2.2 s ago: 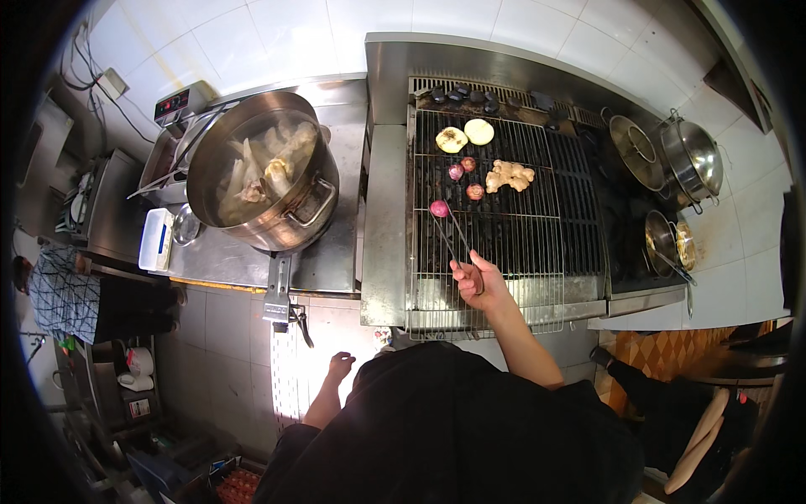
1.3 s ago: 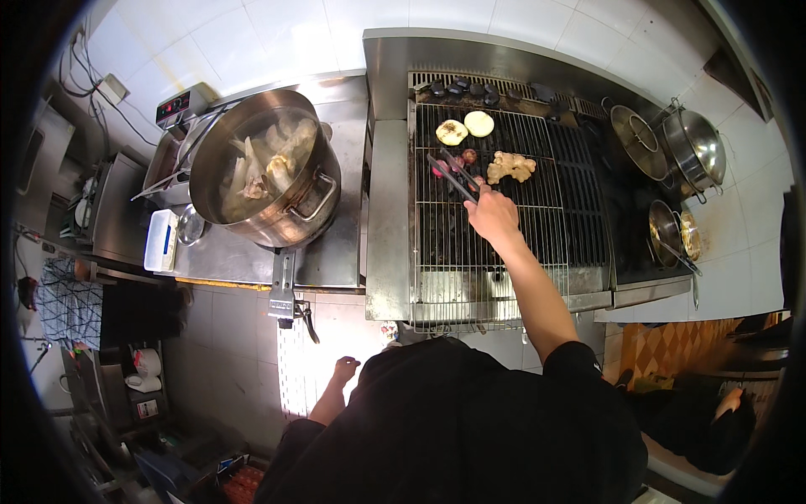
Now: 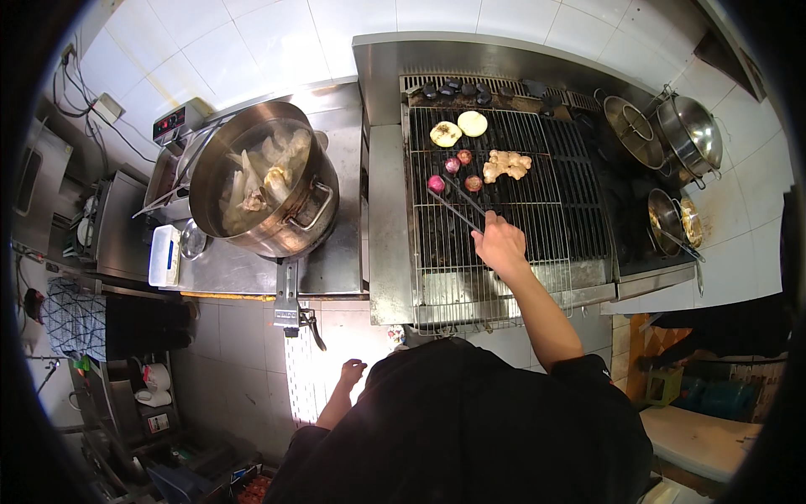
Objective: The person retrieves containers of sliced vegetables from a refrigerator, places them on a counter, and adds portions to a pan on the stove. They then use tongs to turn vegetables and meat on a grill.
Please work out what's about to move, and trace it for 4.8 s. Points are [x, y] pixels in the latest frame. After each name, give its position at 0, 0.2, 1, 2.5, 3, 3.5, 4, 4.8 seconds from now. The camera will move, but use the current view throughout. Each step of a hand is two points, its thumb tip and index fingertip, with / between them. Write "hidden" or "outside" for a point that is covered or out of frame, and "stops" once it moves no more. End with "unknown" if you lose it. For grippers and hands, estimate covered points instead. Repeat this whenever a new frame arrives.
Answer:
metal tongs: [458, 203] [460, 204] [492, 205] [458, 209] [493, 181] [471, 177] [494, 163] [522, 187]
purple and white shallot: [452, 165] [452, 165] [452, 165] [452, 165] [452, 165] [443, 166] [434, 166] [434, 166]
right hand: [476, 233]/[492, 223] [475, 234]/[490, 227] [507, 236]/[521, 224] [477, 238]/[493, 225] [511, 213]/[527, 204] [490, 202]/[504, 197] [516, 195]/[531, 188] [531, 200]/[529, 213]

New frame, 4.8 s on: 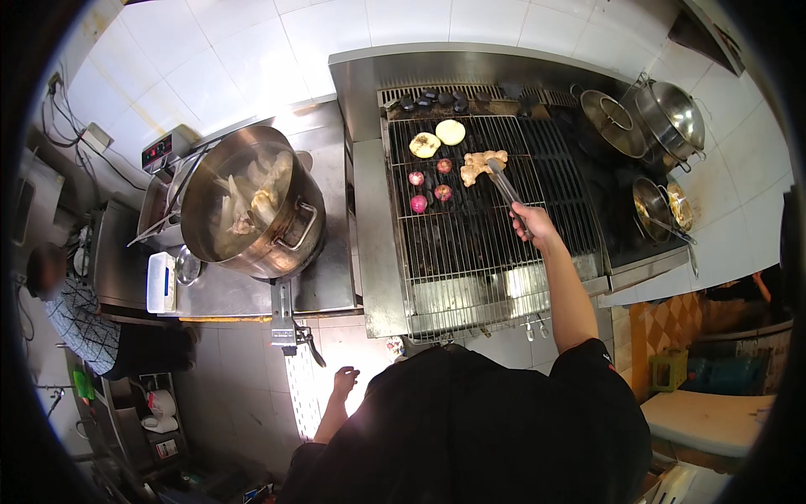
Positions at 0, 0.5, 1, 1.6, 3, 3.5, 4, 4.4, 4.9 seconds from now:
metal tongs: [505, 189] [513, 174] [421, 280] [355, 339] hidden hidden hidden hidden hidden
left hand: [358, 372]/[354, 369] [366, 392]/[363, 387] [364, 372]/[360, 370] [367, 337]/[389, 338] [419, 375]/[412, 373] [550, 390]/[537, 385] [609, 337]/[606, 334] [641, 307]/[635, 310] [627, 267]/[623, 272]
right hand: [515, 202]/[514, 215] [528, 199]/[537, 209] [459, 298]/[467, 286] [371, 356]/[378, 347] [485, 457]/[485, 454] [503, 473]/[498, 473] [570, 447]/[562, 449] [604, 435]/[602, 437] [657, 409]/[654, 410]

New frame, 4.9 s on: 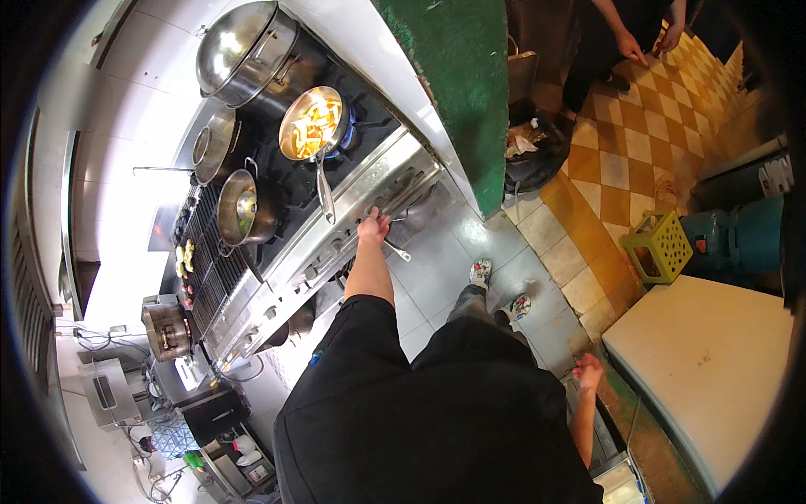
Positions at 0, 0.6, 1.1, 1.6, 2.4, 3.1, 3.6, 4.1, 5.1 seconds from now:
left hand: [373, 207]/[377, 214] [376, 207]/[377, 213] [378, 207]/[378, 214] [379, 207]/[378, 214] [453, 278]/[446, 280] [504, 237]/[497, 238] [594, 23]/[594, 26] outside unknown
right hand: [585, 357]/[583, 356] [566, 350]/[561, 352] [559, 348]/[556, 350] [560, 346]/[557, 349] [546, 335]/[545, 337] [609, 280]/[608, 281] [657, 223]/[655, 227] [639, 86]/[639, 90] unknown

